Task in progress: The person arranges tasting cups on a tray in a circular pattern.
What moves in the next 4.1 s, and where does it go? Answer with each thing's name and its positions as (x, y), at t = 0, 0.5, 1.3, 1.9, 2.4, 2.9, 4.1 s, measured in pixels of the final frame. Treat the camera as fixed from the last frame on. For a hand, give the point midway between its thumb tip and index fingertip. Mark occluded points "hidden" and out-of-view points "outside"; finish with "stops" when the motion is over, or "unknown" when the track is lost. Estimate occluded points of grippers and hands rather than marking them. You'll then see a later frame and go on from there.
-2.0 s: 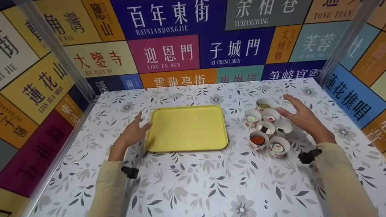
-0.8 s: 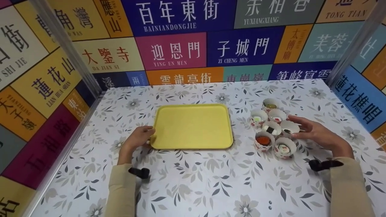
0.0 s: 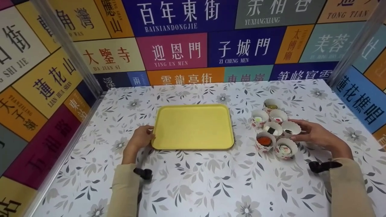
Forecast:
floral paper cup with small dark piece: (291, 130) (292, 129) (295, 122) (277, 120) (266, 118) (253, 119) (216, 109)
right hand: (292, 126) (294, 125) (297, 117) (280, 114) (269, 111) (256, 113) (220, 104)

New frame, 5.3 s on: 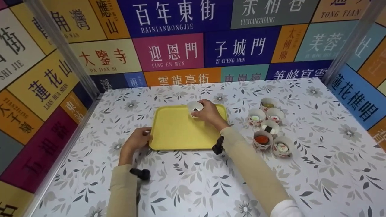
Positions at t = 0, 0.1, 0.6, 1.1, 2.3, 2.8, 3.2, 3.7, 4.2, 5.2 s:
right hand: (198, 106) (198, 106) (196, 106) (195, 104) (206, 100) (223, 102) (244, 104) (264, 109) (280, 129) (283, 143)

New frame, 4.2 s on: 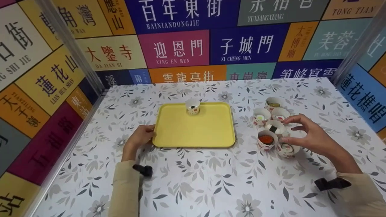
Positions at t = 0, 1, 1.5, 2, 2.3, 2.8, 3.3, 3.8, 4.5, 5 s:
floral paper cup with white and pink item: (288, 148) (288, 147) (288, 147) (293, 145) (292, 144) (290, 138) (277, 129) (265, 120) (246, 114) (232, 113)
right hand: (286, 129) (288, 144) (287, 143) (293, 141) (292, 139) (288, 134) (277, 123) (267, 114) (247, 109) (234, 107)

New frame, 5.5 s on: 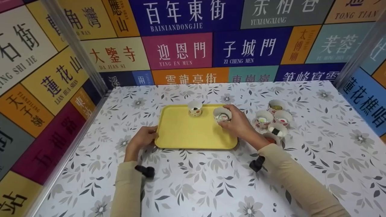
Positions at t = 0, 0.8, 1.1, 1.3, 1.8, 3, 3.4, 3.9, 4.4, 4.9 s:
floral paper cup with white and pink item: (223, 116) (210, 116) (209, 115) stops
right hand: (225, 111) (214, 112) (213, 110) (213, 109) (212, 108) (212, 113) (220, 114) (236, 119) (254, 125) (266, 130)

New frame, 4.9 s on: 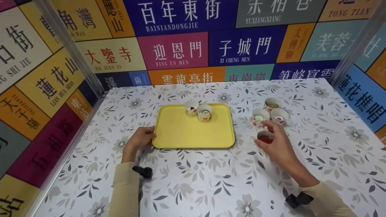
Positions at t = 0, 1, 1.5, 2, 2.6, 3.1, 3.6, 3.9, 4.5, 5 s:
floral paper cup with red contents: (265, 139) (266, 141) (266, 141) (263, 141) (255, 140) (244, 137) (232, 132) (224, 129) (214, 127) (206, 125)
right hand: (262, 128) (272, 139) (269, 139) (264, 139) (257, 136) (247, 133) (234, 129) (227, 126) (217, 123) (210, 123)

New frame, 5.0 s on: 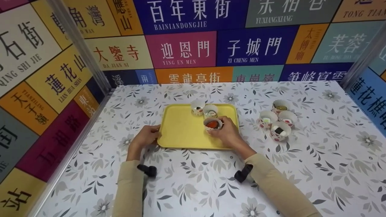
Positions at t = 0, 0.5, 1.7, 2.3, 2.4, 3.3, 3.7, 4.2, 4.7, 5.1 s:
right hand: (216, 123) (213, 123) (216, 122) (218, 118) (218, 118) (258, 114) (272, 118) (283, 119) (287, 121) (285, 126)

